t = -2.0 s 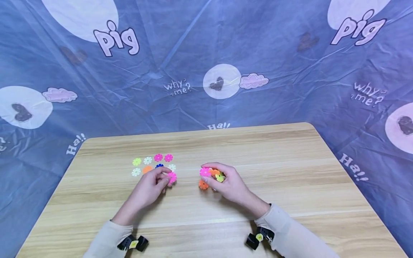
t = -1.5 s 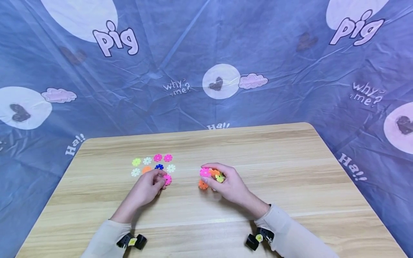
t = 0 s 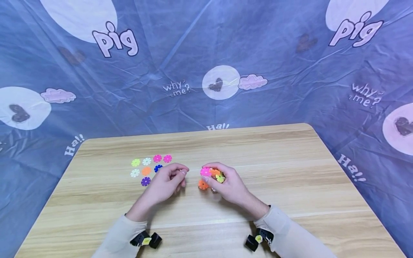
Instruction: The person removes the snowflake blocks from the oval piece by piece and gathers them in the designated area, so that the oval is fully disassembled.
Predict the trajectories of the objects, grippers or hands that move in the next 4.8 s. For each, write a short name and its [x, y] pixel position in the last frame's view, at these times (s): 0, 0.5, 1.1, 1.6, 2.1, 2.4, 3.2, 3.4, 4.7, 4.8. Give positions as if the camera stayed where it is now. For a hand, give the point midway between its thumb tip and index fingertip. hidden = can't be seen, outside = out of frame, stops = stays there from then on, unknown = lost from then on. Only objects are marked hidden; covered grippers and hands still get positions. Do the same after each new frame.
pink snowflake block: [206, 172] [205, 173] [202, 173] [196, 168] [196, 168] [195, 169] [193, 174] [192, 174] [179, 160] [180, 160]
orange snowflake block: [215, 172] [214, 174] [211, 172] [205, 168] [204, 169] [203, 169] [202, 172] stops
yellow snowflake block: [220, 178] [219, 179] [216, 176] [212, 171] [212, 171] [210, 172] [211, 174] stops
left hand: [190, 174] [204, 177] [203, 175] [198, 171] [201, 172] [201, 174] [199, 178] [198, 178] [180, 158] [180, 159]

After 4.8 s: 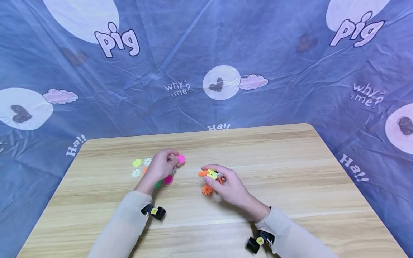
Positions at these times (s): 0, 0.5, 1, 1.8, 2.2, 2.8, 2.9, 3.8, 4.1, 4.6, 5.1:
orange snowflake block: [203, 173] [204, 174] [204, 173] [200, 175] [197, 171] [196, 171] [195, 171] [185, 164] [180, 164] [179, 167] [179, 172]
yellow snowflake block: [212, 174] [213, 174] [212, 174] [208, 176] [206, 172] stops
left hand: [181, 158] [181, 160] [188, 161] [200, 179] [197, 176] [202, 175] [202, 176] [188, 167] [183, 165] [180, 167] [179, 172]

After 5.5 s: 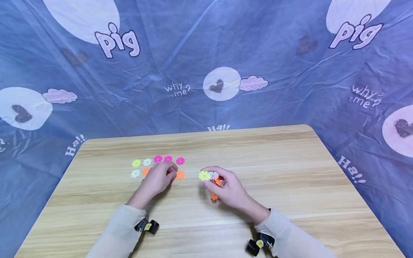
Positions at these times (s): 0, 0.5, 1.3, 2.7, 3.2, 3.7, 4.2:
yellow snowflake block: [204, 176] [203, 177] [197, 176] [193, 173] [192, 176] stops
white snowflake block: [214, 175] [212, 176] [205, 175] [201, 173] stops
orange snowflake block: [217, 182] [216, 182] [212, 179] stops
left hand: [179, 173] [195, 175] [198, 179] stops

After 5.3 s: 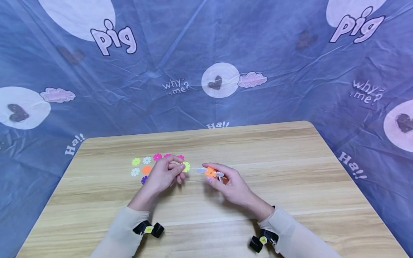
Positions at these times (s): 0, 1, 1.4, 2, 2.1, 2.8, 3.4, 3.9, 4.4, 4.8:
white snowflake block: [201, 170] [201, 172] [202, 172] [200, 172] [198, 172] [196, 168] [195, 170] [195, 165] [190, 156] [191, 155]
left hand: [187, 166] [190, 164] [191, 163] [203, 176] [203, 177] [202, 172] [202, 174] [197, 166] [193, 155] [193, 153]

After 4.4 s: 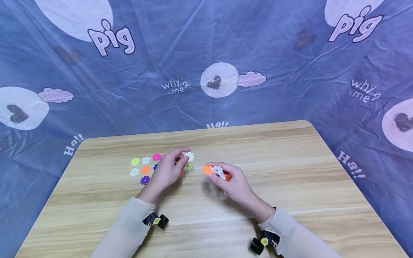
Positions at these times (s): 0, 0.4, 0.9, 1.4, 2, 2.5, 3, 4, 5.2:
orange snowflake block: [208, 170] [207, 172] [207, 173] [207, 173] [205, 173] [202, 176] [194, 173] [195, 171] [187, 173]
white snowflake block: [217, 170] [217, 171] [216, 173] [217, 173] [215, 173] [212, 176] [203, 173] stops
chain of interlocked snowflake blocks: [221, 174] [220, 176] [220, 177] [220, 177] [219, 177] [217, 180] [211, 178] stops
left hand: [192, 155] [192, 153] [193, 153] [192, 154] [195, 166] [203, 177] [196, 174] [200, 175] [190, 174]
right hand: [211, 172] [210, 173] [211, 175] [211, 176] [209, 175] [207, 179] [206, 179] [207, 178] [208, 177]

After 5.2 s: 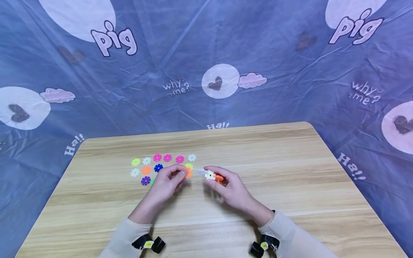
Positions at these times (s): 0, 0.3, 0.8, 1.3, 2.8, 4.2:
white snowflake block: [202, 172] [202, 172] [202, 171] [203, 173] [196, 177] [192, 170]
left hand: [190, 175] [186, 175] [190, 179] [192, 178] [205, 180] [197, 170]

